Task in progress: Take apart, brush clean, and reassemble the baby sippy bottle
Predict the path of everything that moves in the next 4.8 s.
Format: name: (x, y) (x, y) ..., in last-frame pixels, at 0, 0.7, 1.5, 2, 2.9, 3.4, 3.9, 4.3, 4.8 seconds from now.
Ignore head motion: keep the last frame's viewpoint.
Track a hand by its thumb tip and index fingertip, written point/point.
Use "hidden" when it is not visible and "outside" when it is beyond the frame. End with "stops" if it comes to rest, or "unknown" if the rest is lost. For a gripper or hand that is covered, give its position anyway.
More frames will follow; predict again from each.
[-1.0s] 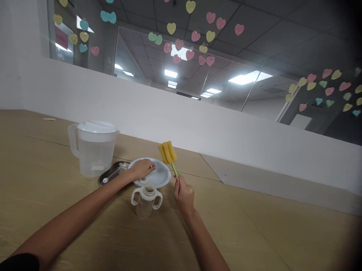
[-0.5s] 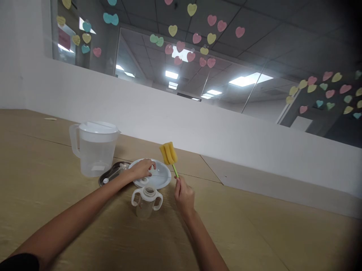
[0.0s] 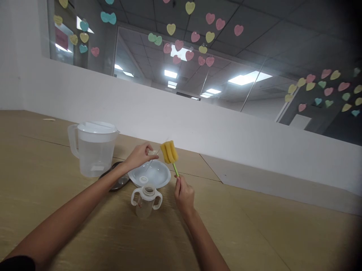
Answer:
clear silicone nipple: (153, 153) (155, 148) (160, 145) (162, 149) (136, 151) (118, 179) (116, 183) hidden hidden
thin wire straw brush: (148, 166) (153, 155) (147, 175) (147, 175) (147, 175) (147, 175) (147, 175) (147, 175) (151, 169)
left hand: (158, 157)/(152, 152) (157, 147)/(152, 146) (158, 144)/(157, 143) (160, 147)/(160, 147) (135, 148)/(134, 148) (118, 177)/(119, 175) unknown

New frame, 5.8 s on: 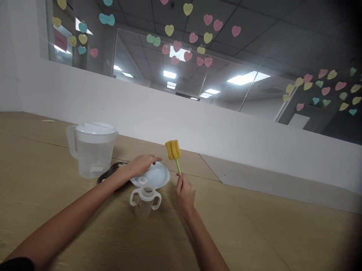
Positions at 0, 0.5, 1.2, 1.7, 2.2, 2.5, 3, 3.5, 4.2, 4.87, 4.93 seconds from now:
yellow sponge brush with green handle: (177, 161) (179, 160) (178, 160) (177, 160) (177, 161) (177, 161) (177, 161) (168, 165) (175, 163) stops
white screw collar ring: (143, 181) (143, 181) (143, 181) (143, 181) (145, 178) (146, 176) (148, 174) (156, 150) (153, 145) (130, 160) (120, 166)
thin wire straw brush: (155, 161) (159, 161) (145, 173) (151, 175) (147, 175) stops
left hand: (147, 164)/(163, 162) (159, 161)/(166, 162) (141, 170)/(145, 172) (149, 175)/(152, 175) (143, 182)/(149, 181) (141, 183)/(147, 180) (149, 178)/(153, 173) (158, 146)/(160, 145) (157, 149)/(155, 137) (128, 163)/(131, 159) (122, 166)/(127, 162)
right hand: (180, 176)/(176, 175) (182, 174)/(177, 174) (181, 174)/(176, 175) (181, 174)/(176, 175) (181, 174)/(176, 175) (181, 174)/(176, 175) (181, 174)/(176, 175) (173, 179)/(169, 179) (178, 177)/(174, 178) stops

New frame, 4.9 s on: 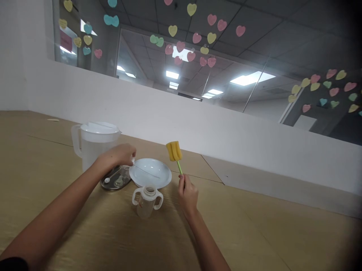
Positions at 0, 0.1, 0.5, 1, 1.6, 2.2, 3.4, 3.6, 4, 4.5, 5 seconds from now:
yellow sponge brush with green handle: (178, 162) (177, 162) (175, 163) (174, 164) (173, 164) (173, 164) (164, 168) (162, 168) (165, 166) (160, 169) (158, 165)
clear sippy bottle with white handles: (148, 202) (148, 202) (148, 202) (148, 202) (148, 202) (147, 204) (139, 156) (139, 155) (140, 151) (140, 152) (155, 163)
white screw collar ring: (132, 160) (122, 165) (117, 177) (117, 181) stops
left hand: (130, 162)/(134, 158) (125, 165)/(129, 161) (122, 181)/(124, 177) (122, 185)/(124, 178) (147, 175)/(146, 170) (146, 210)/(154, 193) (149, 160)/(157, 146) (147, 158)/(153, 144) (142, 153)/(149, 145) (143, 151)/(149, 146) (161, 166)/(163, 166)
right hand: (182, 177)/(178, 178) (182, 177)/(178, 178) (181, 177)/(177, 180) (179, 178)/(176, 181) (179, 178)/(176, 181) (179, 178)/(176, 180) (172, 184)/(169, 179) (170, 183)/(166, 177) (174, 181)/(170, 176) (170, 183)/(168, 178) (167, 183)/(166, 179)

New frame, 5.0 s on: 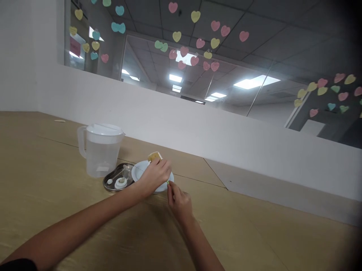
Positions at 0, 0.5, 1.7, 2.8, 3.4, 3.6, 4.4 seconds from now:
yellow sponge brush with green handle: (160, 167) (163, 174) (180, 171) (185, 174) (184, 173) (185, 174) (176, 184)
clear sippy bottle with white handles: (157, 166) (153, 167) (141, 150) (161, 202) (154, 208) stops
left hand: (164, 168)/(165, 169) (153, 168)/(164, 164) (145, 152)/(153, 148) (164, 212)/(175, 192) (150, 219)/(171, 201) (162, 193)/(170, 173) (132, 171)/(134, 171)
right hand: (169, 186)/(168, 182) (173, 185)/(172, 180) (198, 177)/(193, 192) (199, 177)/(193, 190) (197, 177)/(192, 190) (198, 177)/(193, 186) (182, 189)/(180, 188)

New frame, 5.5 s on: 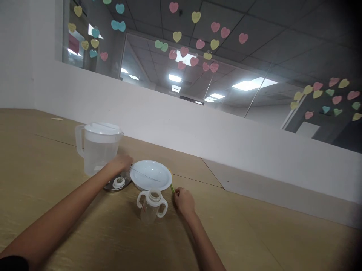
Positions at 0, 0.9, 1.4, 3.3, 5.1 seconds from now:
left hand: (127, 168)/(127, 169) (121, 176)/(124, 176) unknown

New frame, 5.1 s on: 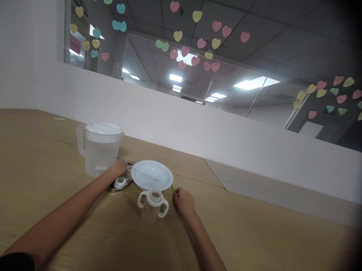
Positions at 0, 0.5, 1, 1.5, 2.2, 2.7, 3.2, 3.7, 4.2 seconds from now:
clear straw with white weighted end: hidden hidden hidden (163, 165) (173, 176) (155, 142) (147, 135) (147, 136) (147, 138)
right hand: (178, 193)/(176, 194) (178, 193)/(176, 195) (177, 193)/(175, 195) (186, 177)/(182, 173) (174, 180)/(179, 175) (160, 166)/(160, 162) (125, 181)/(124, 174) (136, 185)/(129, 182) (145, 176)/(141, 168)

